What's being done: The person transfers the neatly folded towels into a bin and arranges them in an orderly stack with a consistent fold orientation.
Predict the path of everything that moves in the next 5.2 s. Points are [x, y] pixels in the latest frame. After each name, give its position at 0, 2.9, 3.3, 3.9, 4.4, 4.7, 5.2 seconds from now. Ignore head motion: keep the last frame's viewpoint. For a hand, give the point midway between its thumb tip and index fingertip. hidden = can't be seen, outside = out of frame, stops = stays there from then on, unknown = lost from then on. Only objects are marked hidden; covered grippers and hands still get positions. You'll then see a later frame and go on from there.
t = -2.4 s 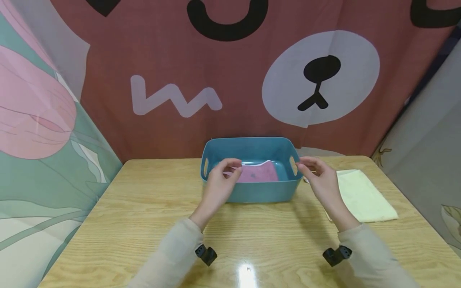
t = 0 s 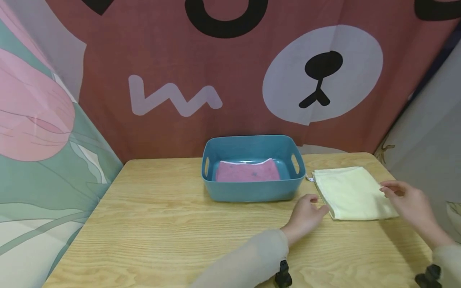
pale yellow folded towel: [354, 194] [360, 204] [362, 205] [367, 211] [369, 216] [368, 218] [363, 222]
left hand: [326, 201] [339, 202] [340, 204] [342, 214] [341, 221] [341, 224] [334, 231]
right hand: [384, 185] [390, 195] [391, 195] [399, 201] [404, 204] [407, 206] [401, 212]

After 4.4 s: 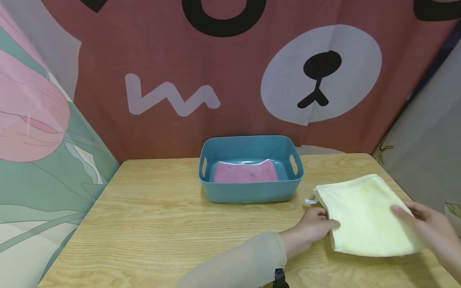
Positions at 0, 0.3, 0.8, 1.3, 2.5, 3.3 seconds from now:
pale yellow folded towel: [367, 218] [367, 219] [361, 224] [351, 227] [314, 220] [289, 217]
left hand: [340, 222] [339, 225] [332, 233] [321, 236] [281, 220] [260, 215]

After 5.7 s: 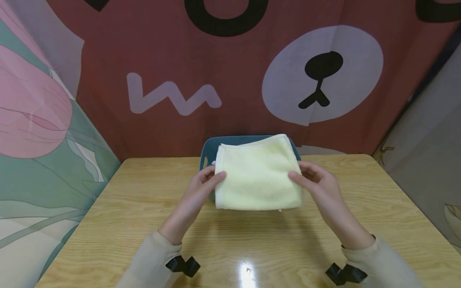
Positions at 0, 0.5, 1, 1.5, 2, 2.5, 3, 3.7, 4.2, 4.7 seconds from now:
pale yellow folded towel: [258, 174] [254, 163] [254, 157] [257, 151] [253, 151] [250, 155] [249, 159] [248, 160] [247, 171] [247, 171]
left hand: [227, 171] [225, 159] [226, 154] [229, 148] [227, 148] [225, 153] [223, 158] stops
right hand: [292, 169] [288, 158] [286, 150] [287, 144] [283, 147] [280, 153] [278, 159] stops

